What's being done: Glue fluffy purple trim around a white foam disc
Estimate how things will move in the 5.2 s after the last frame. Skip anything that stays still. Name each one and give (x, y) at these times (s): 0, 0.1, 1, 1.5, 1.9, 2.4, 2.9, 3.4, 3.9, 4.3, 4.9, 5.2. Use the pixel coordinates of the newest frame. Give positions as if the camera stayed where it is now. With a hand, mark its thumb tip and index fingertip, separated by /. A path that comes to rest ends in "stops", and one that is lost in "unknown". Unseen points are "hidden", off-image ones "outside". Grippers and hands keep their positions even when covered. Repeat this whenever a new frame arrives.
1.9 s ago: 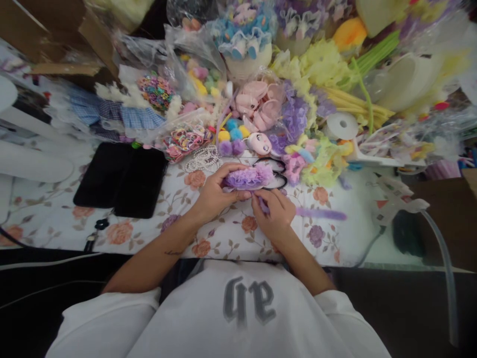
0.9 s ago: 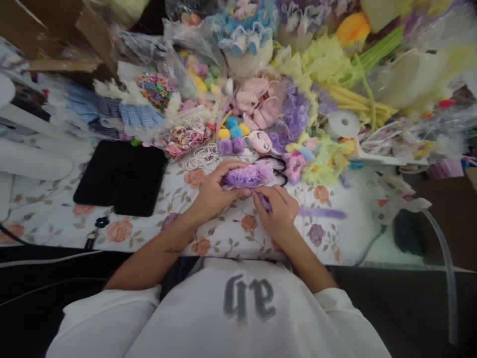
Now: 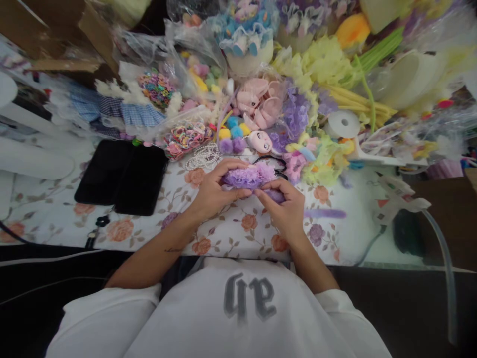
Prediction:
fluffy purple trim strip: (279, 198) (279, 198) (285, 198) (286, 198) (288, 197) (287, 197) (275, 202) (310, 212) stops
left hand: (253, 194)/(248, 169) (253, 194)/(247, 169) (252, 199)/(249, 172) (252, 202)/(249, 174) (250, 203)/(249, 175) (251, 204)/(250, 177) (250, 191)/(243, 166) (251, 196)/(247, 169) stops
right hand: (258, 189)/(262, 192) (258, 190)/(262, 192) (262, 193)/(271, 197) (264, 194)/(273, 199) (264, 195)/(274, 199) (263, 195)/(276, 196) (276, 188)/(278, 187) (261, 203)/(249, 202) (260, 202)/(247, 208) (260, 206)/(246, 209) (256, 203)/(245, 207) (257, 201)/(245, 206)

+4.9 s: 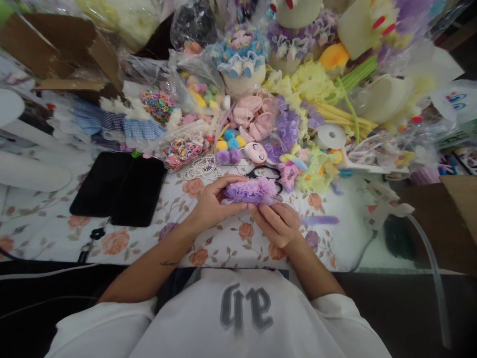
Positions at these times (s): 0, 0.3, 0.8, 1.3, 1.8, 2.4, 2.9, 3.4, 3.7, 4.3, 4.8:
foam disc with purple ruffles: (250, 191) (249, 191) (245, 187) (250, 196) (249, 197) (249, 199) (245, 196) (244, 197) (244, 198) (243, 199) (249, 197)
left hand: (250, 206)/(248, 182) (249, 206)/(247, 182) (242, 200)/(239, 176) (251, 211)/(251, 186) (251, 211)/(251, 188) (251, 213)/(250, 188) (250, 206)/(247, 184) (249, 210)/(247, 187) (248, 210)/(248, 188) (252, 213)/(250, 190) (246, 211)/(249, 190)
right hand: (253, 212)/(242, 216) (254, 210)/(242, 215) (259, 208)/(278, 177) (255, 206)/(257, 190) (259, 206)/(257, 189) (259, 207)/(257, 190) (251, 209)/(253, 190) (252, 210)/(252, 193) (249, 211)/(251, 192) (248, 212)/(248, 194) (254, 211)/(257, 192)

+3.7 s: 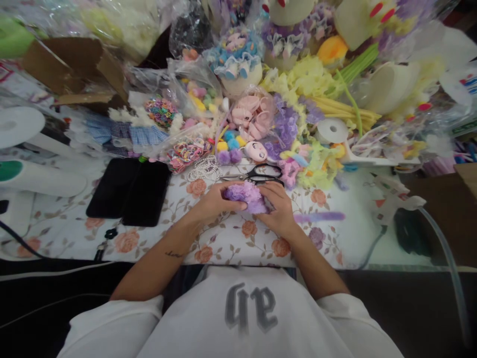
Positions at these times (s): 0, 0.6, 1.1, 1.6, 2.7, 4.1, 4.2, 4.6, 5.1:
foam disc with purple ruffles: (244, 196) (244, 197) (249, 195) (249, 196) (250, 194) (250, 207) (249, 206) (254, 184) (244, 191)
fluffy purple trim strip: (300, 218) (299, 217) (302, 218) (302, 218) (302, 219) (308, 218) (308, 217) (316, 217) (302, 215)
left hand: (249, 208)/(249, 186) (252, 210)/(251, 188) (246, 209)/(250, 188) (248, 210)/(250, 193) (251, 202)/(248, 191) (253, 196)/(252, 199) (252, 195)/(251, 199) (246, 208)/(240, 166) (237, 205)/(240, 177)
right hand: (250, 208)/(251, 190) (249, 209)/(248, 191) (255, 208)/(257, 190) (255, 209)/(256, 190) (251, 206)/(255, 194) (248, 204)/(254, 201) (247, 204)/(253, 200) (254, 197)/(258, 178) (247, 202)/(247, 183)

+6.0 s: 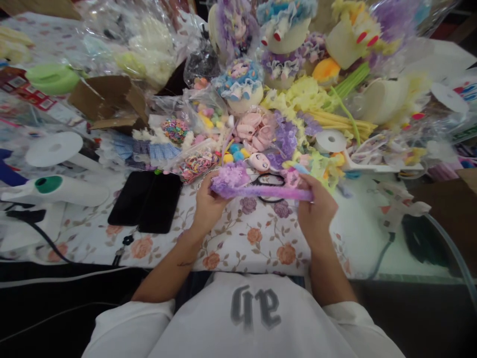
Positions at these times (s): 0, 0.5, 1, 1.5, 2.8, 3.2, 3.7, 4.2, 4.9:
foam disc with purple ruffles: (230, 181) (245, 197) (239, 192) (242, 192) (242, 192) (247, 196) (248, 199) (246, 198) (243, 193)
fluffy purple trim strip: (279, 193) (284, 210) (299, 211) (299, 211) (294, 214) (294, 213) (290, 212) (290, 212) (286, 214)
left hand: (238, 194)/(224, 174) (250, 212)/(243, 187) (244, 201)/(239, 182) (245, 206)/(239, 184) (245, 207)/(240, 183) (246, 214)/(243, 188) (244, 211)/(243, 195) (251, 217)/(244, 194) (245, 208)/(241, 188)
right hand: (306, 192)/(298, 176) (274, 211)/(277, 203) (247, 207)/(252, 215) (251, 203)/(256, 206) (251, 209)/(243, 205) (252, 217)/(243, 210) (251, 221)/(246, 218) (255, 223)/(251, 223) (254, 216)/(248, 209)

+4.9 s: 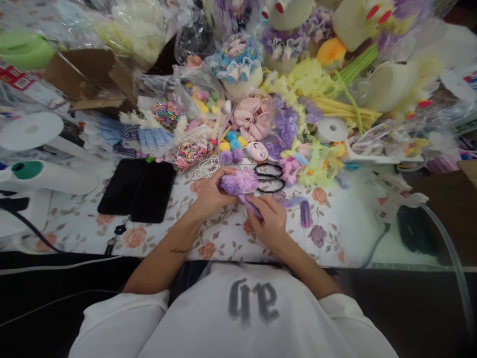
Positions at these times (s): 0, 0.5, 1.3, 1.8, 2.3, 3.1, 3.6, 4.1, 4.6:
foam disc with purple ruffles: (238, 183) (240, 183) (235, 173) (234, 168) (233, 170) stops
fluffy purple trim strip: (283, 204) (283, 205) (269, 202) (268, 203) (261, 204) (250, 207) stops
white hot glue gun: (397, 196) (397, 196) (397, 196) (397, 193) (312, 203) (276, 205) stops
left hand: (241, 198)/(237, 177) (237, 200)/(234, 176) (242, 187)/(231, 168) (239, 186)/(227, 166) unknown
right hand: (250, 206)/(244, 199) (242, 209)/(235, 203) (308, 210)/(312, 198) (379, 200)/(381, 202) (297, 215)/(295, 210) (265, 217)/(263, 224) stops

